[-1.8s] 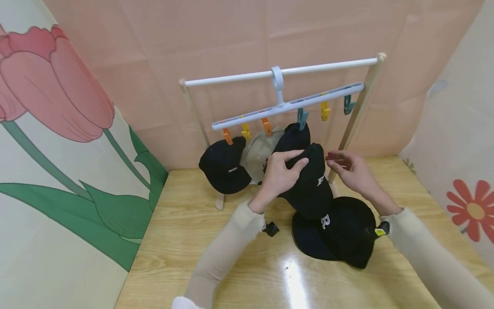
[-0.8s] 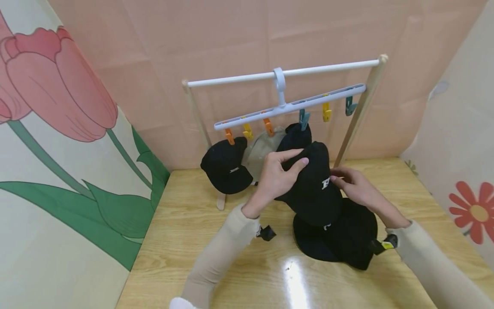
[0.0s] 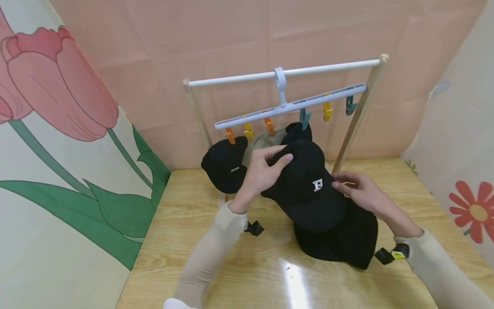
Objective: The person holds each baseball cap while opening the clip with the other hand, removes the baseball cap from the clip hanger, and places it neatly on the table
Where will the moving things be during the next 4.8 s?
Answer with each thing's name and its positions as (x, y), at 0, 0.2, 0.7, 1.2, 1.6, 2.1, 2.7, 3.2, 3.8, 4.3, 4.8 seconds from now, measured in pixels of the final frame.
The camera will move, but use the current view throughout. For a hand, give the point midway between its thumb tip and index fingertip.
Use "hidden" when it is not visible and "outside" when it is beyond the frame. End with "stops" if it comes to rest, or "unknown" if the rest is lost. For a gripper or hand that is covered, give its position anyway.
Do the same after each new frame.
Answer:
black baseball cap with white R: (307, 185) (306, 186) (299, 191) (293, 194) (289, 198) stops
left hand: (303, 153) (299, 152) (296, 154) (301, 162) (303, 167) (302, 169) (295, 170) (270, 178) (271, 202) (291, 225) (285, 227)
right hand: (341, 181) (340, 183) (337, 194) (337, 184) (330, 163) (317, 163) (314, 165) (312, 168) (312, 167) stops

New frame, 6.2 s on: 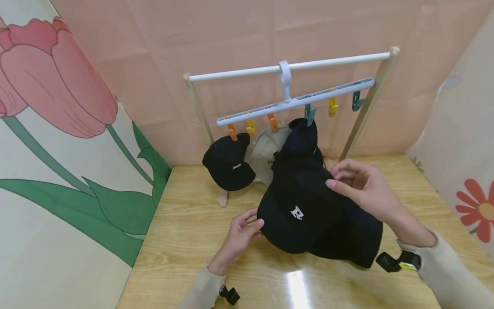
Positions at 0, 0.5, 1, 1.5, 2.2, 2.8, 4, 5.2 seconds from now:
black baseball cap with white R: (302, 208) (310, 212) (313, 212) (315, 210) (314, 206) (313, 211) (316, 216) (321, 221)
left hand: (273, 216) (277, 217) (277, 218) (278, 213) (277, 208) (278, 209) (282, 212) (290, 221)
right hand: (340, 180) (353, 183) (363, 184) (365, 184) (364, 186) (362, 193) (364, 200) (367, 207)

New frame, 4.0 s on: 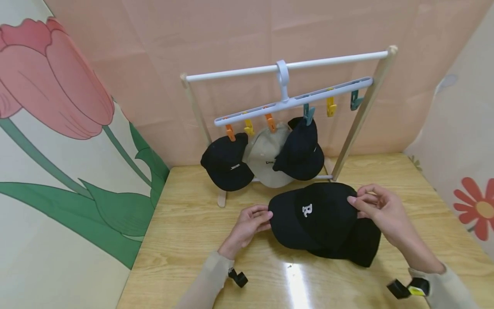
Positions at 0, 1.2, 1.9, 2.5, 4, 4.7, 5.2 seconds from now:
black baseball cap with white R: (315, 216) (320, 221) (325, 223) stops
left hand: (281, 212) (289, 221) (293, 223) (295, 224) (297, 172) (305, 138) (310, 125)
right hand: (362, 199) (366, 207) (370, 209) (371, 211) (359, 193) (342, 172) (341, 153)

